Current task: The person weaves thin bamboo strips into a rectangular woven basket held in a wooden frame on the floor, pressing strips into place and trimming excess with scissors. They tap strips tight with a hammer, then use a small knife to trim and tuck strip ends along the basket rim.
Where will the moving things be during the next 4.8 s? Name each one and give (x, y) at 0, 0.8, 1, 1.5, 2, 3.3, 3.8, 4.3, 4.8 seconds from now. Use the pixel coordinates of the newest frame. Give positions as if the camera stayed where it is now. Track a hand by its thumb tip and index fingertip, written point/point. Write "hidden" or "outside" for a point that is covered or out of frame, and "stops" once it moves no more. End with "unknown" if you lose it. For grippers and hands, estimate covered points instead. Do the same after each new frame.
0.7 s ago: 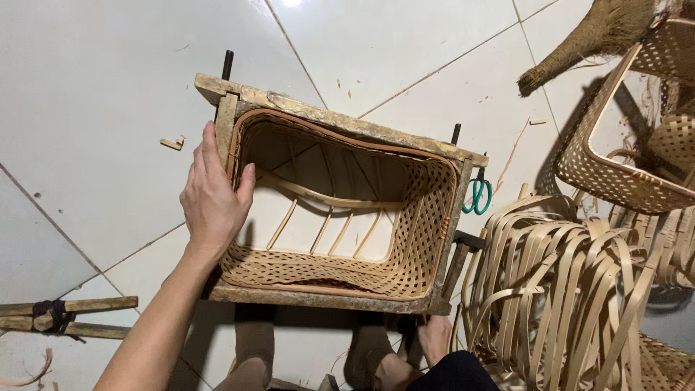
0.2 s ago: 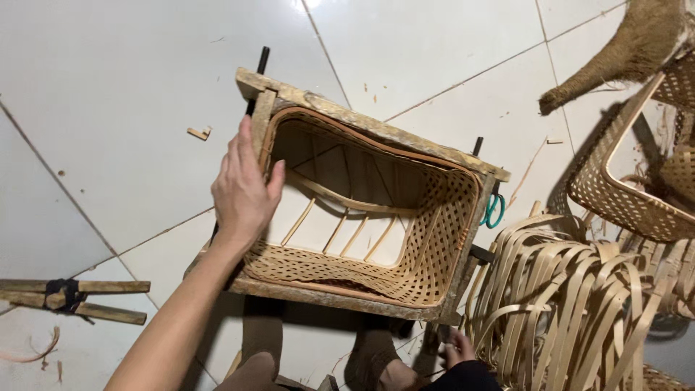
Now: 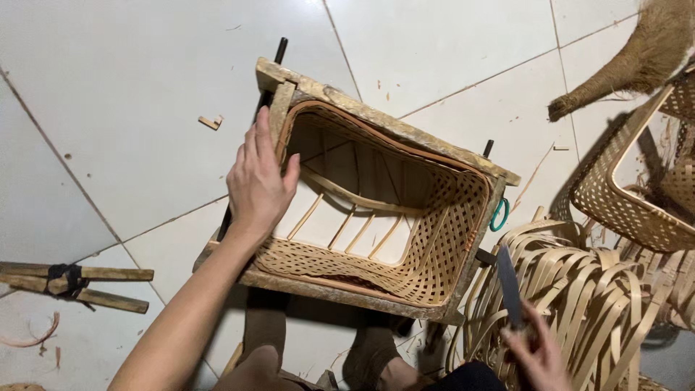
woven bamboo basket in wooden frame: (371, 204) (358, 200) stops
small dark-bladed knife: (510, 293) (441, 227) (436, 234) (435, 233) (432, 233) (426, 242) (424, 247) (422, 253) (424, 254)
right hand: (502, 331)/(516, 302) (464, 231)/(470, 228) (456, 237)/(450, 229) (459, 236)/(469, 234) (447, 229)/(455, 227) (453, 251)/(438, 245) (446, 254)/(433, 244) (447, 259)/(440, 250) (450, 256)/(454, 252)

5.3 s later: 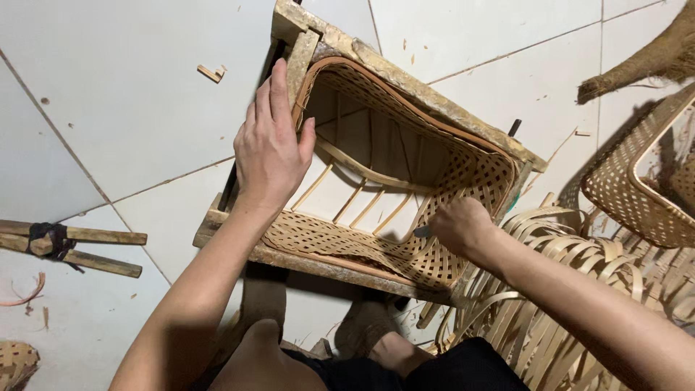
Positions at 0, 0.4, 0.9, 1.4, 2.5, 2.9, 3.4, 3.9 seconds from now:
right hand: (447, 230)/(440, 224) (459, 239)/(445, 230) (459, 228)/(459, 227) (458, 219)/(455, 221) (461, 225)/(464, 225) (467, 234)/(462, 230) (451, 233)/(435, 227) (459, 254)/(446, 230)

